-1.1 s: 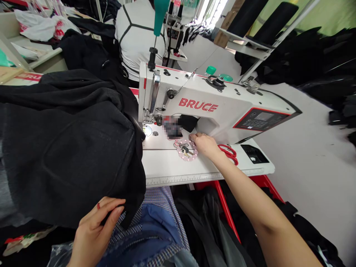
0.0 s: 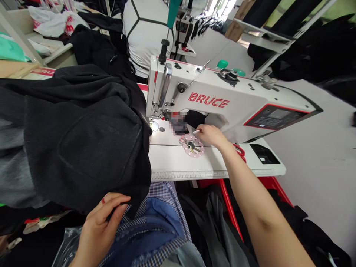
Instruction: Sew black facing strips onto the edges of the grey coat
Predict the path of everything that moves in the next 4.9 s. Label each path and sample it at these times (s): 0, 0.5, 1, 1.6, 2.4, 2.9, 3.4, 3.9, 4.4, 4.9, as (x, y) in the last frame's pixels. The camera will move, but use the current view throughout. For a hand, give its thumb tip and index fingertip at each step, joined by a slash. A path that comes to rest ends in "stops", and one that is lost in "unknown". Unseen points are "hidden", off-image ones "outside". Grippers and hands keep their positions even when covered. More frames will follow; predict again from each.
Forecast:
dark grey coat with black facing: (78, 139) (81, 137) (80, 138) (75, 139) (69, 139) (69, 139) (69, 139) (61, 139) (64, 140) (68, 144)
white tailor's chalk: (196, 132) (132, 190) (126, 187) (124, 187) (145, 170) (141, 189) (135, 200) (204, 149) (206, 147) (208, 146)
left hand: (125, 206)/(129, 200) (123, 206)/(129, 201) (124, 200)/(126, 194) (122, 200)/(124, 193) (121, 197)/(126, 189) (124, 202)/(131, 198) (124, 206)/(132, 202) (115, 196)/(121, 187) (110, 204)/(111, 202) (134, 231)/(140, 226)
right hand: (198, 133)/(197, 133) (131, 192)/(128, 188) (126, 188)/(121, 182) (124, 188)/(122, 182) (143, 173)/(137, 172) (136, 183)/(142, 195) (129, 193)/(140, 206) (203, 149)/(202, 151) (209, 152)/(206, 150) (145, 188)/(153, 200)

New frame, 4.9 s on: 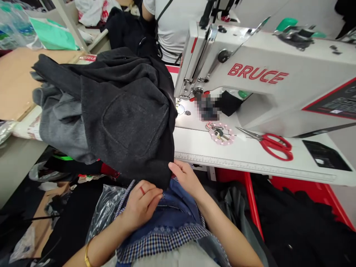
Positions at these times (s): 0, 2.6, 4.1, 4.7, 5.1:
dark grey coat with black facing: (111, 115) (102, 95) (110, 76) (111, 79) (116, 89)
left hand: (158, 194)/(163, 190) (105, 71)/(104, 75) (130, 119)/(108, 90) unknown
right hand: (170, 162)/(175, 173) (165, 138)/(162, 129) (138, 134)/(141, 133) (134, 125)/(135, 123) (136, 140)/(147, 142)

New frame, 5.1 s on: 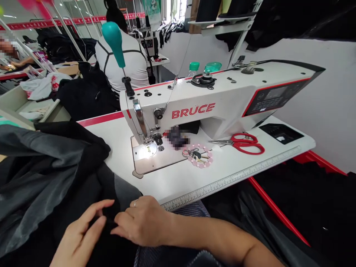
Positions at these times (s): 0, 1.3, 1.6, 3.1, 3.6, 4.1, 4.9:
dark grey coat with black facing: (61, 185) (63, 192) (63, 195) (62, 199) (49, 207) (41, 209) (39, 211)
red-handled scissors: (240, 143) (240, 143) (240, 143) (238, 146) (234, 170) (172, 195) (171, 193)
right hand: (106, 238)/(124, 224) (128, 215)/(129, 213) (128, 217)/(130, 217) (244, 150)/(238, 142) (234, 174)/(241, 170) (180, 192)/(179, 186) (178, 190)/(175, 185)

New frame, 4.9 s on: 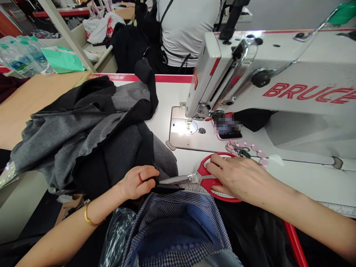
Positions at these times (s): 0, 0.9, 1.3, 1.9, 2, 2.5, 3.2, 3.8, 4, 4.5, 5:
dark grey coat with black facing: (97, 137) (96, 139) (96, 139) (99, 139) (104, 140) (120, 137) (137, 124) (131, 123) (129, 123) (125, 127) (116, 129)
red-handled scissors: (206, 177) (206, 182) (206, 183) (295, 184) (306, 187) (314, 168) stops
left hand: (152, 180)/(153, 184) (152, 181)/(154, 184) (152, 181)/(154, 185) (153, 183)/(155, 186) (153, 181)/(159, 183) (164, 165)/(168, 163) (182, 158)/(182, 157) (180, 161)/(176, 163) (181, 162)/(174, 162) (174, 167)/(172, 166) (175, 167)/(172, 166)
right hand: (213, 178)/(214, 173) (213, 182)/(214, 177) (213, 183)/(214, 178) (289, 184)/(296, 188) (309, 186)/(315, 192) (317, 175)/(313, 163) (180, 170)/(183, 160) (178, 169)/(179, 174) (178, 168)/(178, 173) (177, 172)/(176, 174) (179, 171)/(180, 178)

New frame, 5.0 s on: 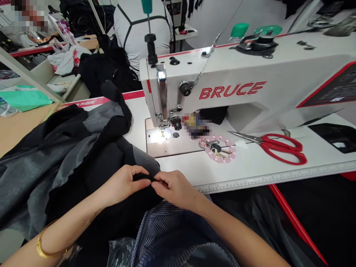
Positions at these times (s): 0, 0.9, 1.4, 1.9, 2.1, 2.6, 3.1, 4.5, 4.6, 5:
dark grey coat with black facing: (78, 159) (73, 171) (76, 175) (73, 178) (74, 178) (73, 176) (72, 173) (72, 171) (72, 167) (83, 154)
left hand: (150, 180)/(150, 179) (153, 186)/(154, 185) (154, 196)/(158, 182) (155, 199)/(160, 187) (153, 207)/(162, 191) (161, 208)/(160, 193) (162, 195)/(160, 201) (163, 192)/(165, 191) (169, 183)/(172, 183) (158, 202)/(166, 196)
right hand: (154, 183)/(158, 190) (159, 187)/(170, 193) (164, 183)/(159, 189) (164, 181)/(167, 194) (164, 181)/(166, 195) (161, 185)/(159, 190) (164, 191)/(160, 194) (172, 223)/(164, 221) (173, 226)/(163, 227) (174, 220)/(170, 222)

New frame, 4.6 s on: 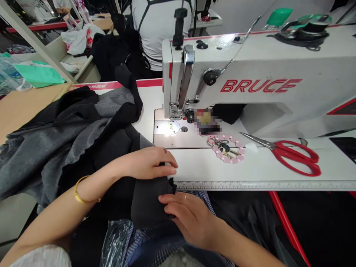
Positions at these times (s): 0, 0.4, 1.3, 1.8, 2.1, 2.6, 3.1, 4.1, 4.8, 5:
dark grey coat with black facing: (86, 145) (96, 135) (98, 132) (98, 131) (99, 133) (96, 135) (103, 130) (117, 130) (96, 135) (93, 135)
left hand: (176, 173)/(178, 174) (163, 190)/(170, 185) (164, 177)/(173, 170) (161, 175)/(158, 161) (164, 173)/(163, 162) (163, 173)/(162, 167) (163, 172)/(159, 165) (160, 174)/(162, 172) (158, 175)/(156, 172) (158, 176)/(154, 170)
right hand: (176, 213)/(166, 213) (176, 208)/(172, 210) (180, 196)/(175, 192) (178, 194)/(175, 190) (180, 196)/(176, 192) (179, 198)/(175, 192) (179, 197)/(174, 191) (175, 194)/(173, 188) (175, 199)/(172, 193) (176, 198)/(171, 194)

